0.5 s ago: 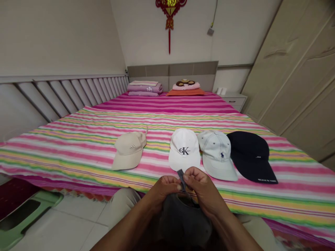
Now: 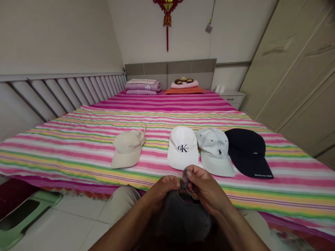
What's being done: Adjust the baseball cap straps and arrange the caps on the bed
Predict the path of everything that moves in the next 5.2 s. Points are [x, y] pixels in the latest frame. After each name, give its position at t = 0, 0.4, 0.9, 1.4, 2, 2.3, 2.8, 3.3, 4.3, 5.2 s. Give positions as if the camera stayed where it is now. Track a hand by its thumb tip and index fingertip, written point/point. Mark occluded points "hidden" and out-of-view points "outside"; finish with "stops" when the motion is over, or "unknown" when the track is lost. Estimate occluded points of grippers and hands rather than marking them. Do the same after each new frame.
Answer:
gray baseball cap: [186, 215] [186, 217] [185, 216] [186, 218] [187, 219] [187, 219] [187, 220] [187, 220] [182, 219] [176, 214]
left hand: [182, 185]/[181, 188] [183, 186]/[180, 188] [183, 187]/[176, 187] [184, 192]/[178, 189] [183, 192]/[179, 187] [184, 193]/[181, 187] [184, 194]/[181, 189] [183, 193]/[180, 188] [178, 191]/[170, 184] [182, 184]/[174, 181]
right hand: [186, 171]/[187, 176] [187, 170]/[187, 178] [187, 172]/[187, 178] [184, 181]/[185, 181] [185, 185]/[187, 184] [187, 188]/[187, 185] [186, 188]/[188, 184] [185, 190]/[188, 190] [178, 198]/[176, 183] [185, 192]/[183, 197]

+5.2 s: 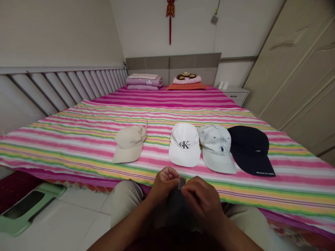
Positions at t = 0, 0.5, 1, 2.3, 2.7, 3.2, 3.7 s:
gray baseball cap: [178, 209] [186, 212] [185, 212] [188, 216] [188, 211] [176, 198] [181, 195]
left hand: [184, 179]/[176, 177] [175, 172]/[179, 170] [178, 178]/[178, 184] [177, 182]/[169, 179] [173, 182]/[175, 182] [158, 163]/[162, 163] [157, 168]/[163, 172]
right hand: [187, 188]/[185, 193] [188, 179]/[192, 183] [187, 175]/[193, 181] [183, 181]/[183, 188] [189, 169]/[191, 182] [195, 175]/[191, 178] [203, 172]/[193, 162]

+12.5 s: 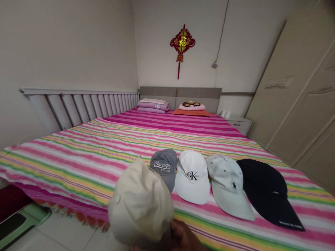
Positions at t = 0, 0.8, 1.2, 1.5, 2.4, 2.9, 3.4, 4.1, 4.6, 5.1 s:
beige baseball cap: [141, 206] [176, 244] outside outside outside outside outside outside outside outside
right hand: outside/[150, 232] outside/[196, 231] [231, 243]/[222, 223] outside/[221, 231] outside [246, 241]/[239, 230] outside [239, 238]/[230, 239] [211, 239]/[209, 235] [204, 235]/[203, 236]

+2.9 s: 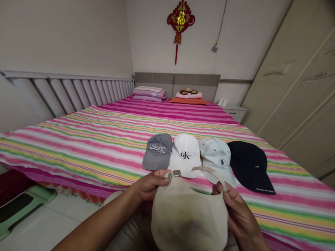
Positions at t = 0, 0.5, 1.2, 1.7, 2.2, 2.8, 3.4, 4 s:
beige baseball cap: [188, 218] [186, 222] [183, 222] [182, 232] [183, 233] [182, 228] [180, 224] [180, 228]
left hand: [169, 183]/[178, 179] [173, 177]/[176, 177] [174, 185]/[177, 183] [186, 191]/[182, 192] [187, 193]/[183, 194] [180, 184]/[179, 179] [172, 179]/[173, 177] [177, 182]/[177, 179]
right hand: [223, 194]/[219, 188] [215, 215]/[209, 206] [218, 193]/[211, 195] [194, 193]/[194, 193] [189, 191]/[189, 193] [201, 177]/[196, 188] [212, 179]/[207, 179] [192, 182]/[194, 197]

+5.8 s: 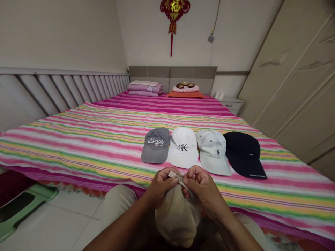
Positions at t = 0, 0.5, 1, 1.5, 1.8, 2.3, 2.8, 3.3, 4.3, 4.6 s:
left hand: [179, 181]/[180, 177] [179, 182]/[180, 177] [179, 181]/[181, 179] [174, 175]/[175, 174] [176, 177]/[175, 174] [178, 179]/[177, 178] [179, 182]/[179, 179] [173, 175]/[179, 177] [179, 186]/[180, 191] [179, 186]/[178, 191]
right hand: [182, 177]/[191, 178] [183, 180]/[188, 178] [184, 178]/[190, 179] [187, 183]/[189, 194] [186, 179]/[191, 192] [181, 179]/[187, 192] [182, 179]/[185, 187] [182, 181]/[187, 187] stops

